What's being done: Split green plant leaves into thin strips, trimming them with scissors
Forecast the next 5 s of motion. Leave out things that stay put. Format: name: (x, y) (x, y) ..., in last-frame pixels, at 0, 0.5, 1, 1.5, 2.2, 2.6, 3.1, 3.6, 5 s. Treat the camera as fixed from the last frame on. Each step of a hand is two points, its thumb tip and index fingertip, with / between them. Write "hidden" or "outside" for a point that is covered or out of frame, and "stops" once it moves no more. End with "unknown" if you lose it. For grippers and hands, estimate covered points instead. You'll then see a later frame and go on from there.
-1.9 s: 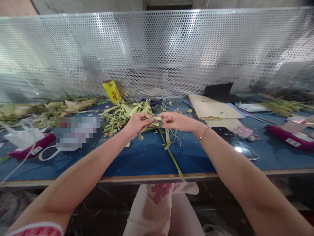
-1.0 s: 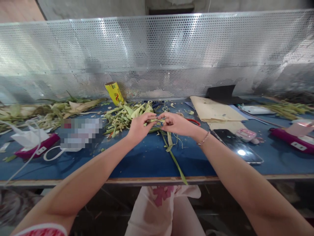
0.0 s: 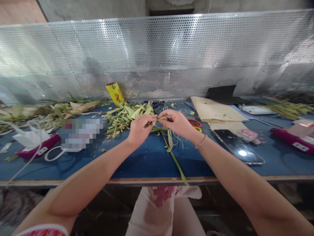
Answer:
right hand: (159, 121)/(159, 120) (158, 122)/(158, 120) (158, 121)/(158, 120) (158, 123)/(157, 120) (159, 122)/(157, 121) (158, 122)/(157, 120) (159, 123)/(161, 118) (161, 124)/(161, 127) (157, 124)/(167, 129)

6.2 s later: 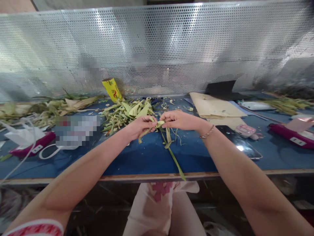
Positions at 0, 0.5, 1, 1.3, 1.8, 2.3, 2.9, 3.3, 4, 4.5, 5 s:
pale green knotted leaf strip: (156, 125) (156, 121) (156, 123) (157, 123) (156, 119) (155, 119) (154, 118) (156, 118) (156, 122) stops
left hand: (158, 125)/(156, 123) (158, 120)/(155, 120) (158, 120)/(156, 121) (159, 122)/(156, 122) (158, 120)/(152, 113) (157, 120)/(153, 116) (154, 117)/(152, 112) (156, 118)/(153, 117) (158, 118)/(155, 118) (156, 117)/(154, 118) (153, 117)/(153, 118)
right hand: (161, 127)/(163, 126) (160, 122)/(161, 125) (159, 123)/(157, 128) (160, 126)/(162, 128) (157, 124)/(161, 125) (158, 122)/(162, 124) (157, 118)/(160, 123) (158, 118)/(161, 121) (162, 124)/(160, 124) (165, 121)/(164, 116) (161, 117)/(162, 119)

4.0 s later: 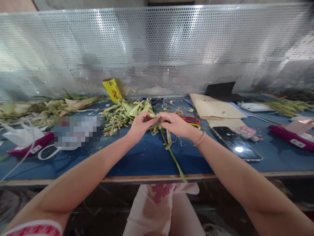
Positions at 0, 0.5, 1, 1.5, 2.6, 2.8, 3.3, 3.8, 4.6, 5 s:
left hand: (158, 119)/(156, 119) (156, 117)/(155, 119) (154, 117)/(153, 119) (155, 122)/(150, 127) (151, 107)/(141, 123) (153, 106)/(141, 121) (151, 114)/(144, 121) (151, 114)/(151, 115) (153, 119)/(146, 122) (150, 117)/(145, 120)
right hand: (162, 125)/(160, 125) (165, 121)/(165, 117) (161, 117)/(163, 120) (162, 119)/(167, 124) (162, 120)/(174, 124) (162, 119)/(175, 124) (160, 120)/(167, 124) (162, 114)/(162, 119) (161, 117)/(159, 121) (161, 120)/(159, 122)

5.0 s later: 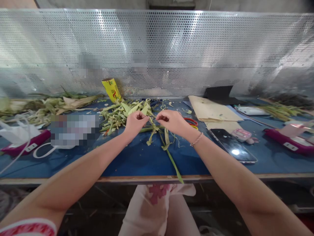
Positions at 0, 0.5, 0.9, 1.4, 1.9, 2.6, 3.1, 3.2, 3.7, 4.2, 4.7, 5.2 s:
left hand: (149, 118)/(144, 120) (152, 121)/(155, 122) (155, 123)/(157, 122) (157, 123)/(155, 126) (155, 123)/(154, 125) (156, 121)/(155, 122) (156, 122)/(155, 123) (155, 121)/(155, 121) (152, 118)/(152, 117) (149, 115)/(148, 116) (148, 115)/(147, 117) (145, 115)/(145, 117)
right hand: (160, 121)/(157, 123) (159, 120)/(156, 121) (159, 120)/(158, 122) (158, 119)/(158, 119) (156, 125)/(155, 123) (155, 124)/(158, 126) (158, 124)/(155, 122) (158, 122)/(155, 123) (155, 117)/(155, 117) (158, 118)/(159, 121) (155, 126)/(162, 130) (153, 134)/(162, 134)

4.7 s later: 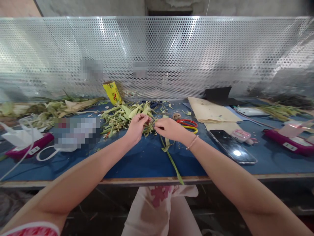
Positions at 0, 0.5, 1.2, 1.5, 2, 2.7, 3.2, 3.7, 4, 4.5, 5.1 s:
pale green knotted leaf strip: (151, 125) (149, 126) (148, 126) (148, 126) (151, 124) (150, 126) (151, 125) (155, 126) (156, 127) (158, 126) (152, 121)
left hand: (148, 117)/(147, 119) (146, 117)/(145, 119) (147, 118)/(147, 121) (148, 119)/(147, 121) (149, 118)/(148, 120) (148, 119)/(147, 120) (149, 114)/(146, 118) (160, 125)/(155, 128) (159, 125)/(155, 126) (156, 127)/(154, 123) (151, 122)/(150, 119)
right hand: (156, 128)/(162, 132) (153, 135)/(163, 136) (150, 139)/(160, 138) (149, 139)/(159, 140) (149, 132)/(158, 133) (148, 133)/(155, 139) (153, 124)/(162, 133) (154, 120)/(163, 129) (154, 117)/(162, 128) (160, 113)/(163, 121) (157, 121)/(155, 121)

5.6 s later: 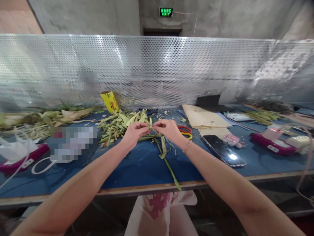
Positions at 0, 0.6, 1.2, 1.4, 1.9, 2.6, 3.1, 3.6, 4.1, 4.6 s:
pale green knotted leaf strip: (151, 127) (149, 128) (146, 128) (144, 128) (140, 126) (138, 125) (140, 128) (140, 128) (139, 127) (139, 124)
scissors with red and yellow handles: (180, 129) (180, 129) (172, 131) (172, 130) (170, 123) (160, 125) (160, 125) (160, 126) (163, 120) (168, 118)
left hand: (150, 129)/(148, 127) (148, 128)/(146, 127) (150, 129)/(149, 132) (149, 129)/(147, 133) (144, 128)/(143, 126) (136, 122)/(139, 123) (141, 126)/(140, 125) (142, 126)/(141, 126) (139, 126)/(140, 122) (141, 125)/(140, 119)
right hand: (154, 128)/(153, 128) (154, 128)/(153, 128) (177, 134)/(178, 133) (180, 134)/(179, 133) (179, 128)/(179, 128) (162, 135)/(166, 126) (162, 132)/(163, 126) (163, 131)/(165, 129) (163, 126)/(167, 123) (171, 124)/(175, 120)

